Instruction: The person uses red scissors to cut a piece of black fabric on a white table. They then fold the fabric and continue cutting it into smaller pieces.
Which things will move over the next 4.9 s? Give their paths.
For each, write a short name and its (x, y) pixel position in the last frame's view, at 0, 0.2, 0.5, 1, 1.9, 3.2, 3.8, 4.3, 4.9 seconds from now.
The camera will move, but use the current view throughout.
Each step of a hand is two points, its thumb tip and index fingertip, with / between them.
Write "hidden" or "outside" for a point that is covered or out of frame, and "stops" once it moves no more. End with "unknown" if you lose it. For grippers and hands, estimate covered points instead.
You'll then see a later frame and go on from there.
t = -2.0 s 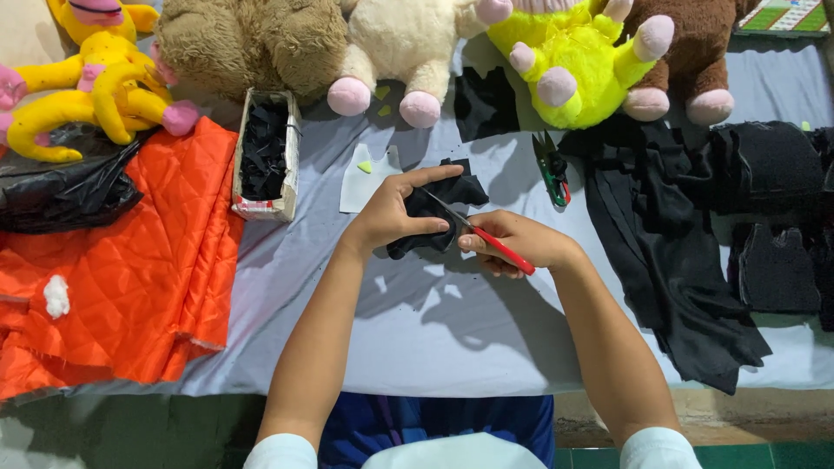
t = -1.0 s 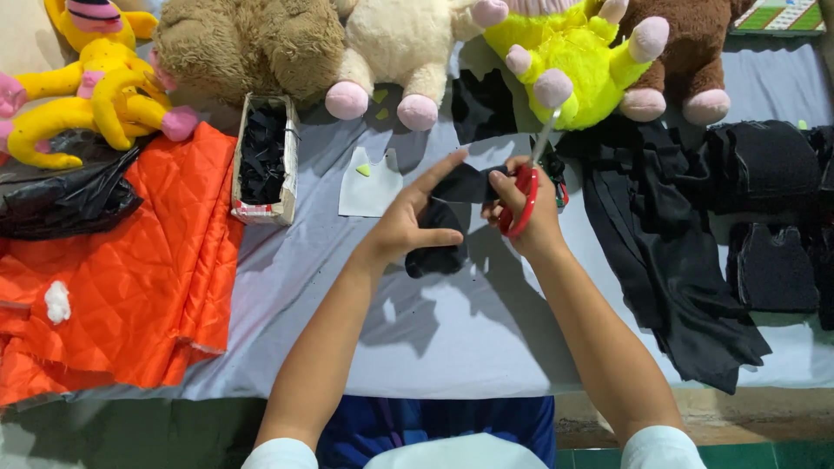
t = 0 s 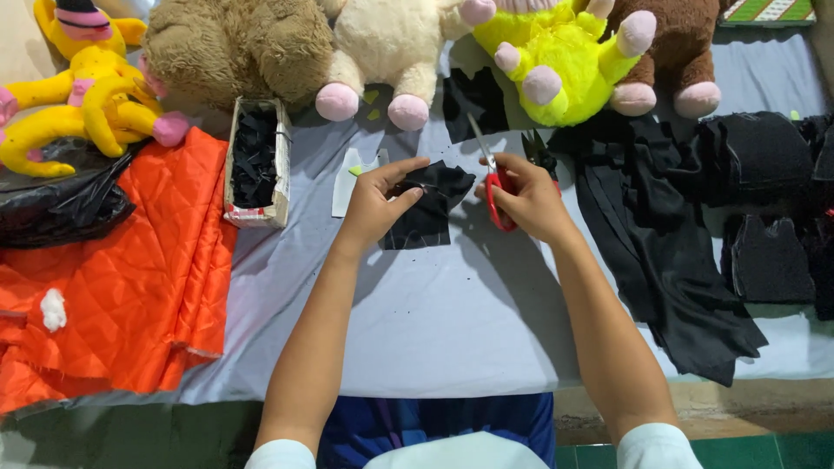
red-handled scissors: (493, 172) (506, 204) (491, 232) (474, 231) (473, 235) (472, 173) (474, 177) (483, 177) (483, 177)
left hand: (419, 193)/(427, 159) (415, 195)/(417, 150) (417, 205)/(419, 150) (437, 229)/(446, 169) (441, 233)/(448, 168) (418, 181)/(421, 147) (427, 181)/(430, 158) (438, 191)/(442, 157) (464, 227)/(439, 172)
right hand: (483, 189)/(483, 165) (493, 209)/(474, 184) (480, 240)/(457, 228) (465, 247)/(446, 228) (461, 247)/(448, 242) (481, 179)/(476, 158) (478, 176)/(481, 169) (452, 195)/(454, 172) (464, 192)/(462, 181)

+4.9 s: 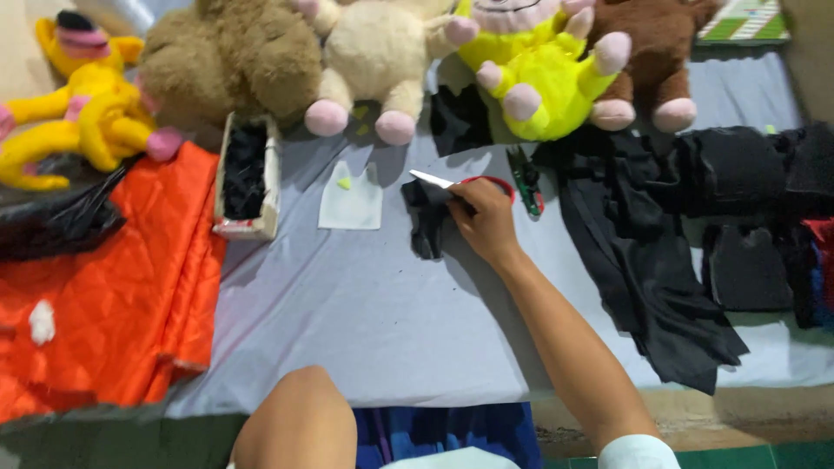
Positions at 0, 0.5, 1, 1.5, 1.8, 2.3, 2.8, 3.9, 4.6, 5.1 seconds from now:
black fabric piece: (429, 211) (433, 207) (433, 201) (430, 202) (419, 202) (443, 215) (439, 202) (446, 212) (449, 216) (433, 198)
left hand: (440, 231)/(414, 180) (437, 217)/(416, 180) (411, 178)/(420, 178) (414, 174)/(426, 181) (397, 165)/(410, 194) (375, 162)/(435, 180) (392, 170)/(417, 165) (399, 173)/(429, 175) (407, 181)/(441, 201) (413, 195)/(423, 186)
right hand: (450, 202)/(447, 191) (448, 195)/(439, 187) (448, 182)/(445, 193) (421, 210)/(426, 194) (440, 193)/(438, 191) (460, 179)/(454, 173) (448, 195)/(456, 171) (467, 181)/(447, 170) (464, 180)/(445, 165) (479, 167)/(477, 153)

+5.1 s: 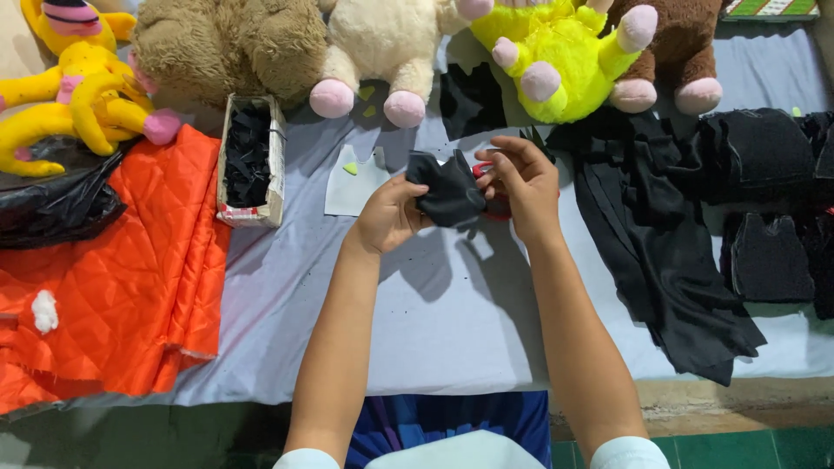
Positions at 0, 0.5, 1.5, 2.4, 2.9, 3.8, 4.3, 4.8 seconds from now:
black fabric piece: (446, 188) (440, 190) (450, 187) (442, 185) (441, 185) (420, 177) (419, 175) (446, 190)
small thread snips: (536, 141) (536, 141) (536, 141) (544, 145) (540, 158) (453, 173) (449, 185) (484, 173)
left hand: (424, 184)/(436, 175) (424, 179)/(433, 176) (450, 184)/(451, 169) (426, 173)/(427, 145) (428, 174)/(418, 141) (426, 173)/(404, 134) (432, 174)/(399, 123) (454, 189)/(438, 145)
right hand: (497, 156)/(495, 140) (475, 170)/(470, 173) (488, 157)/(488, 152) (548, 159)/(549, 137) (544, 160)/(543, 140) (454, 184)/(445, 175) (455, 177)/(441, 183) (462, 179)/(461, 175)

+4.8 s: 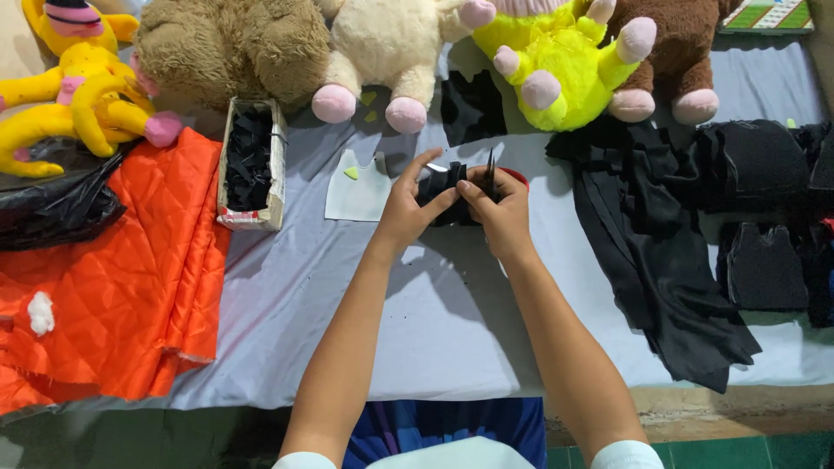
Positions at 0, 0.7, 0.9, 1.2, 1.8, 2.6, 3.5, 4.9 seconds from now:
black fabric piece: (447, 193) (451, 199) (447, 192) (444, 187) (422, 185) (425, 183) stops
small thread snips: (490, 179) (499, 171) (497, 171) (494, 170) (471, 166) (458, 189) stops
left hand: (455, 192)/(439, 148) (449, 180)/(450, 183) (440, 171)/(438, 159) (426, 178)/(444, 181) (422, 168)/(418, 151) (444, 192)/(435, 148) (449, 194)/(436, 148) (453, 200)/(437, 148)
right hand: (463, 182)/(463, 178) (468, 177)/(470, 176) (468, 173)/(471, 172) (467, 174)/(467, 173) (467, 178)/(453, 162) (465, 174)/(448, 207) stops

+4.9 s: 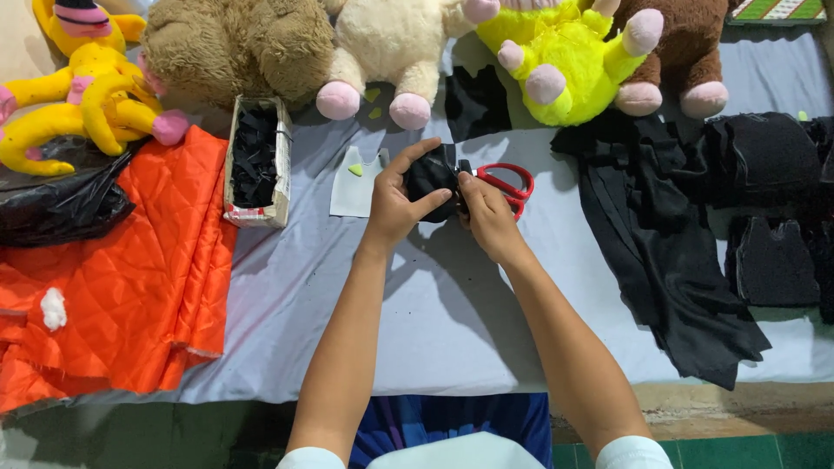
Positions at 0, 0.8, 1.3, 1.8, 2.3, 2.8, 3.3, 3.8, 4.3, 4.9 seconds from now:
black fabric piece: (433, 180) (440, 180) (442, 181) stops
left hand: (454, 196)/(438, 144) (461, 199)/(443, 143) (465, 198)/(449, 141) (463, 192)/(441, 135) (469, 194)/(447, 136) (475, 204)/(455, 144) (475, 202)/(451, 138) (469, 203)/(447, 136) stops
right hand: (462, 170)/(453, 206) (472, 168)/(458, 197) (473, 169)/(458, 199) (474, 171)/(455, 198) (477, 165)/(461, 195) (478, 165)/(458, 196) (480, 163)/(457, 192) (479, 162)/(464, 195) stops

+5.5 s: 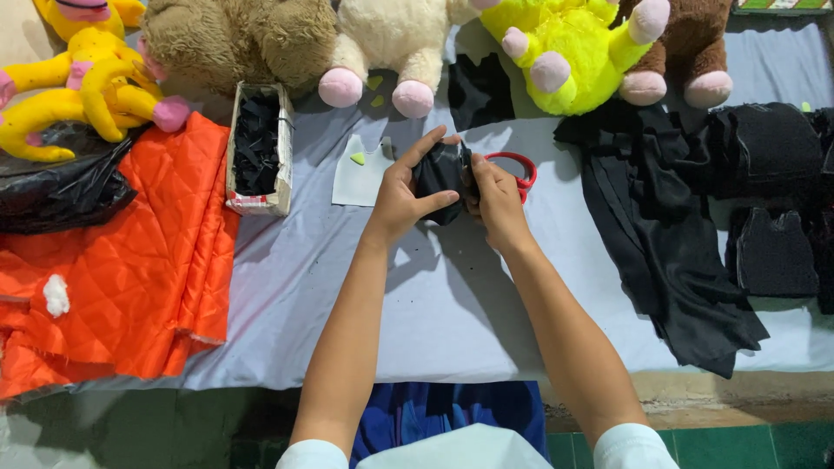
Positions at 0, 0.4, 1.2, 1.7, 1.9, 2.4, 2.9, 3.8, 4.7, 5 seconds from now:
black fabric piece: (443, 177) (447, 183) (471, 176) (462, 177) (455, 177) (449, 187) (451, 186) (449, 192) (453, 193) (459, 196)
small thread snips: (468, 164) (487, 159) (542, 138) (535, 143) (500, 150) (497, 152) (495, 153) (490, 164) (502, 151) (511, 145)
small black fabric scrap: hidden hidden (426, 159) (335, 157) (295, 157) (291, 154) (301, 160) hidden hidden hidden
left hand: (462, 198)/(444, 126) (461, 205)/(430, 115) (427, 161)/(430, 154) (384, 130)/(368, 111) (463, 178)/(456, 149) (341, 159)/(305, 144) (356, 162)/(308, 158) (458, 194)/(455, 190) (414, 162)/(435, 136) (427, 170)/(436, 135)
right hand: (479, 151)/(468, 184) (457, 173)/(465, 160) (528, 150)/(520, 144) (517, 152)/(509, 147) (482, 170)/(480, 163) (476, 169)/(475, 163) (474, 171)/(471, 163) (470, 184)/(469, 175) (480, 165)/(477, 158) (488, 162)/(484, 151)

